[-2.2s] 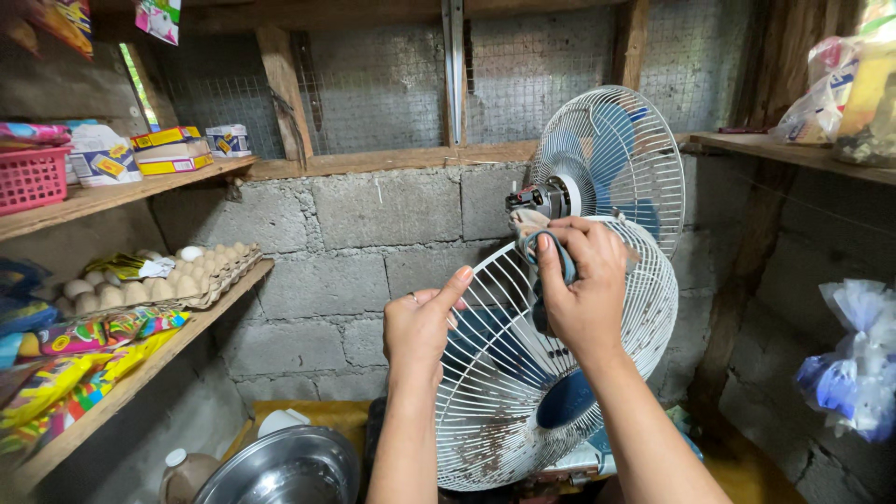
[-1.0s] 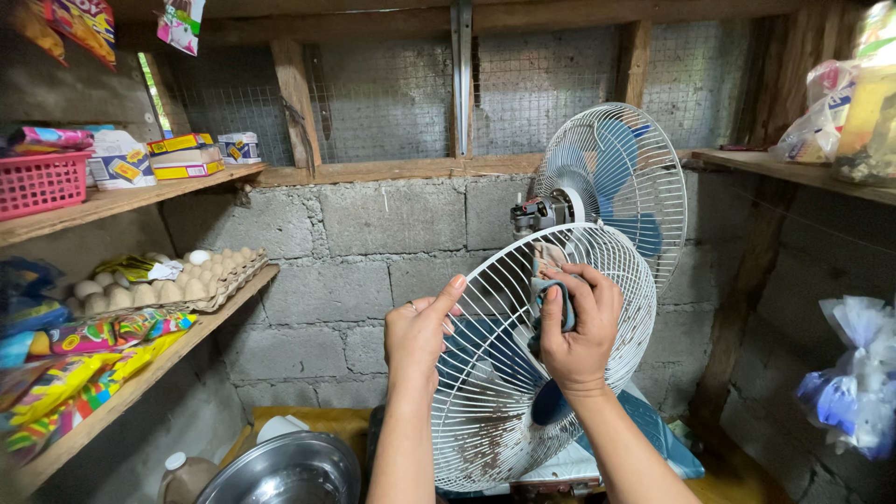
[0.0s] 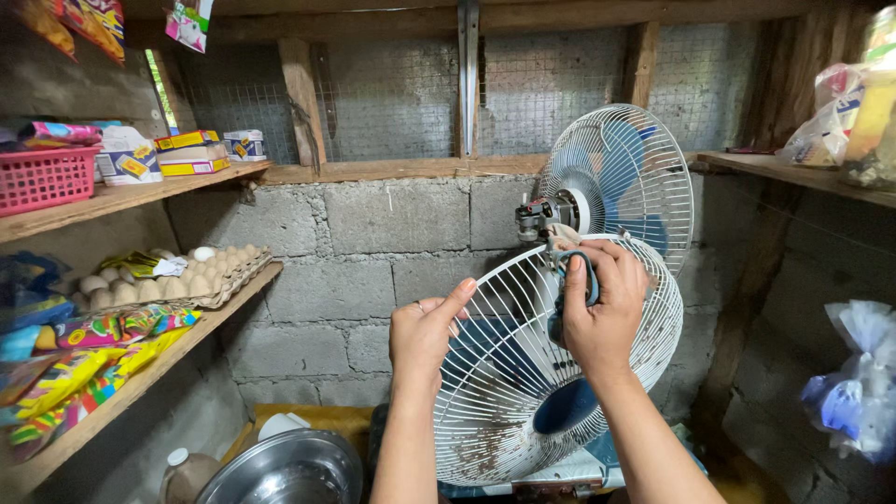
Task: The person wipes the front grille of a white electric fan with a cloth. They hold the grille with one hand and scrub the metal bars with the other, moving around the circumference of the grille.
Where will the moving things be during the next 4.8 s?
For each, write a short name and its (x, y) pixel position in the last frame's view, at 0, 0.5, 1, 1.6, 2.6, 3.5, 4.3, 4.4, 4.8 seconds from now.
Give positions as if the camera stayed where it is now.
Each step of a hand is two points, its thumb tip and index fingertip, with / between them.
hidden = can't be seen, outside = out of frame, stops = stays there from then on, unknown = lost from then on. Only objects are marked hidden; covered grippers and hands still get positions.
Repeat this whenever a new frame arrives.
white wire front fan grille: (557, 375) (559, 373) (559, 373) (524, 355) (509, 348) (508, 311) (497, 318) (497, 317) (483, 318)
blue and orange plaid cloth: (568, 269) (569, 270) (570, 270) (589, 278) (607, 246) (550, 281) (574, 288) (567, 295) (516, 281)
left hand: (471, 285)/(464, 319) (471, 284)/(465, 317) (472, 283)/(467, 314) (470, 285)/(462, 320) (413, 294)/(424, 325) (403, 275)/(413, 302) (397, 270)/(404, 288) (410, 265)/(412, 284) (425, 262)/(414, 271)
right hand: (572, 261)/(574, 253) (573, 264)/(575, 255) (573, 265)/(575, 255) (600, 279)/(604, 275) (624, 228)/(621, 225) (564, 267)/(567, 253) (593, 271)/(593, 267) (587, 278)/(578, 278) (531, 270)/(524, 259)

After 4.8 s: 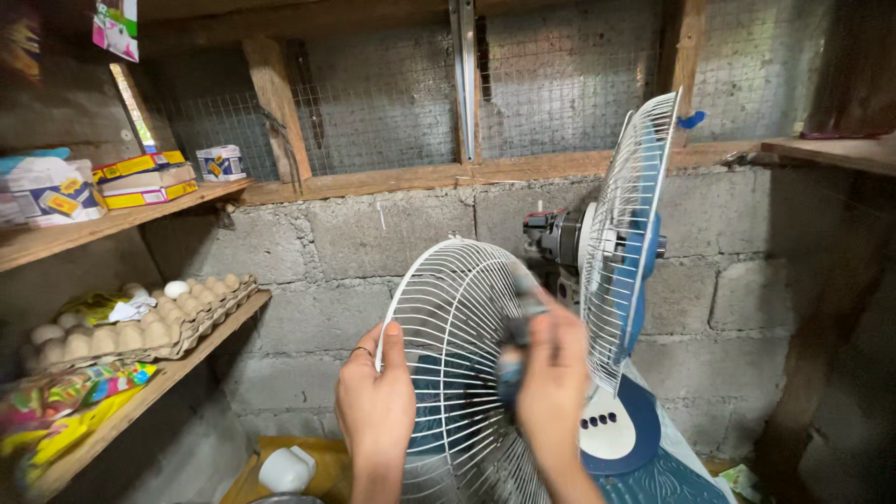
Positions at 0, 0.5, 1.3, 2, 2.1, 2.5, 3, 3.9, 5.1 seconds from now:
white wire front fan grille: (473, 392) (481, 400) (471, 437) (479, 447) (475, 442) (477, 440) (462, 428) (501, 427) (486, 432)
blue and orange plaid cloth: (518, 339) (443, 350) (495, 362) (462, 355) (511, 368) (451, 359) (498, 371) (559, 343) (525, 379)
left hand: (393, 321)/(384, 326) (380, 331)/(407, 357) (379, 332)/(405, 338) (414, 333)/(432, 367) (398, 344)/(420, 364) (409, 351)/(433, 354) (362, 339)/(379, 336) (470, 319)/(459, 322) (454, 334)/(441, 351)
right hand: (537, 326)/(528, 307) (456, 369)/(456, 341) (504, 365)/(505, 346) (486, 369)/(487, 350) (507, 367)/(509, 356) (473, 377)/(469, 339) (524, 355)/(504, 329) (597, 316)/(584, 324) (580, 338)/(566, 312)

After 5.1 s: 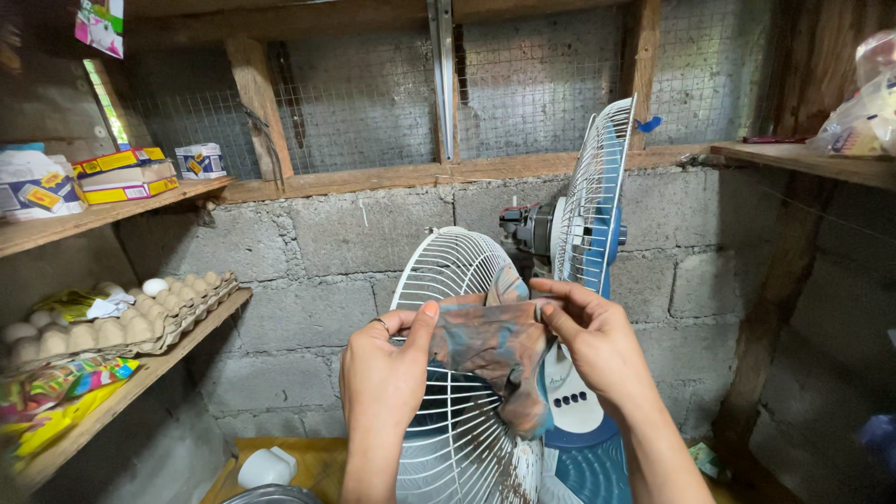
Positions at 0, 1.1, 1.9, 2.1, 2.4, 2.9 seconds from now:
white wire front fan grille: (462, 392) (462, 397) (457, 387) (443, 368) (458, 375) (454, 382)
blue and orange plaid cloth: (497, 347) (484, 337) (530, 327) (516, 339) (551, 324) (526, 374)
left hand: (433, 306)/(421, 324) (435, 305)/(428, 323) (440, 311)/(433, 315) (421, 312)/(436, 310) (441, 304)/(440, 310) (486, 318)/(463, 322)
right hand: (545, 310)/(533, 289) (461, 377)/(472, 324) (570, 268)/(548, 258) (578, 257)/(548, 242) (603, 253)/(561, 250) (551, 285)/(522, 274)

